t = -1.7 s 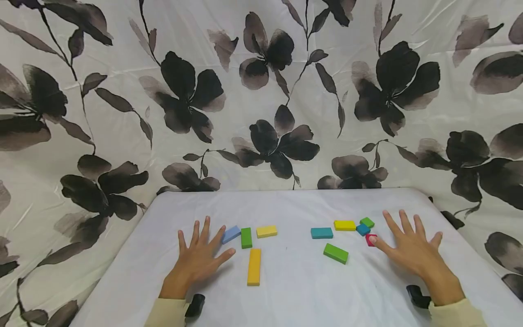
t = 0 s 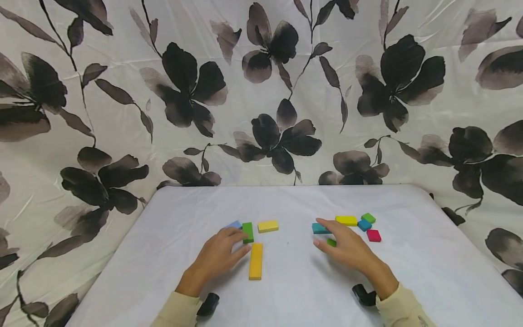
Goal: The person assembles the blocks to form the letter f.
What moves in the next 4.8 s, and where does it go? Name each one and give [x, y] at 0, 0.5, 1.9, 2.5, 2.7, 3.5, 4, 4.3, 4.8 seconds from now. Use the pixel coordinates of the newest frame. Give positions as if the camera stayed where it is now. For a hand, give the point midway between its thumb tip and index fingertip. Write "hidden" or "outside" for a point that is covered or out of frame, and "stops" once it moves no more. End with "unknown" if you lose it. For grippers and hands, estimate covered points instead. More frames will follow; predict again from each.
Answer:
right hand: [306, 230] [285, 241] [249, 268] [251, 269] [252, 268] [251, 268] [253, 265] [254, 263] [256, 259]

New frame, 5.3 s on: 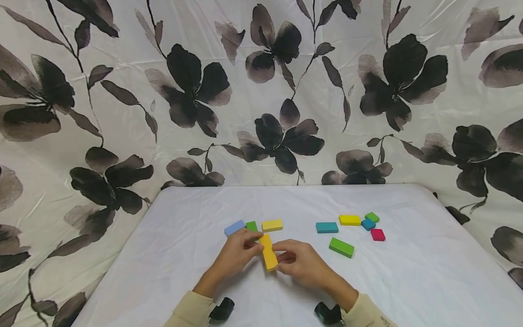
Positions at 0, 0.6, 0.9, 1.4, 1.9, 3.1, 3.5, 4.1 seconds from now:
long orange-yellow block: [269, 253] [282, 250] [286, 251] [293, 252] [297, 258] [304, 266] [305, 267] [306, 270]
left hand: [257, 239] [269, 237] [274, 236] [280, 236] [285, 244] [292, 252] [292, 254] [292, 256]
right hand: [266, 256] [278, 254] [282, 254] [288, 254] [293, 258] [299, 265] [300, 268] [299, 271]

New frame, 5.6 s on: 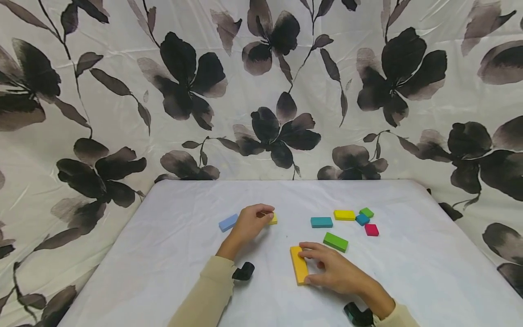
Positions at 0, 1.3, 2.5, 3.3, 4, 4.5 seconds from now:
short pale yellow block: [272, 219] [272, 219] [281, 222] [288, 225] [289, 228] [291, 230]
left hand: [267, 211] [266, 216] [280, 214] [283, 215] [282, 219] [284, 221]

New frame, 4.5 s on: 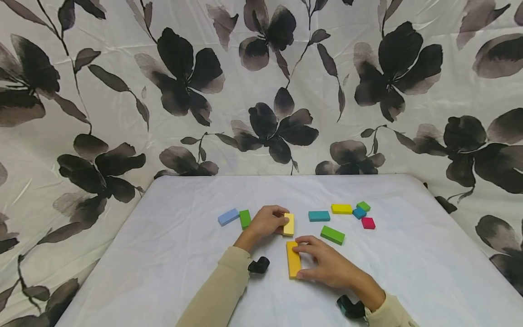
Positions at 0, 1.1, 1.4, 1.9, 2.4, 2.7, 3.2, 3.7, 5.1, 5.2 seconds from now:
left hand: [282, 216] [282, 220] [282, 221] [282, 223] [282, 224] [282, 224] [280, 223] [273, 217] [281, 237] [281, 238]

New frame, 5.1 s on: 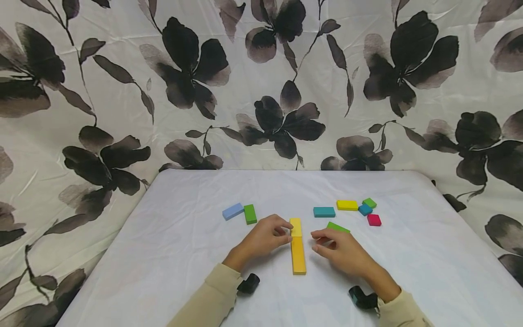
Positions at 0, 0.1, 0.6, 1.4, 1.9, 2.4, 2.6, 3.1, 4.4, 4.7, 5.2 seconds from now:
green rectangular block: [337, 228] [337, 228] [337, 228] [336, 232] [336, 231] [335, 228] [332, 226] [320, 221] [311, 220] stops
left hand: [285, 233] [286, 234] [289, 239] [289, 243] [290, 244] unknown
right hand: [303, 240] [306, 237] [325, 224] [331, 228] [329, 230] [327, 227] [324, 223] [313, 219] [305, 217] stops

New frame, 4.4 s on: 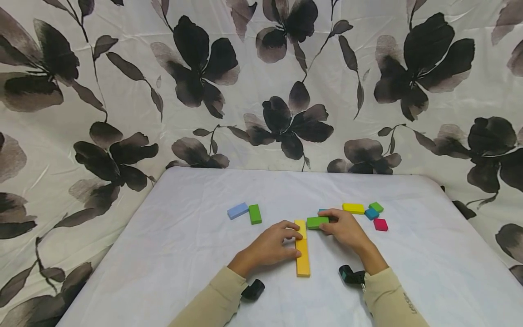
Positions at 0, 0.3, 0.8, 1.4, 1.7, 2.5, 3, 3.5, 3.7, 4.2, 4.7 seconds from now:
right hand: [310, 219] [310, 219] [309, 219] [309, 221] [309, 223] [310, 224] [311, 223] [313, 221] [314, 222] [312, 228] [300, 240]

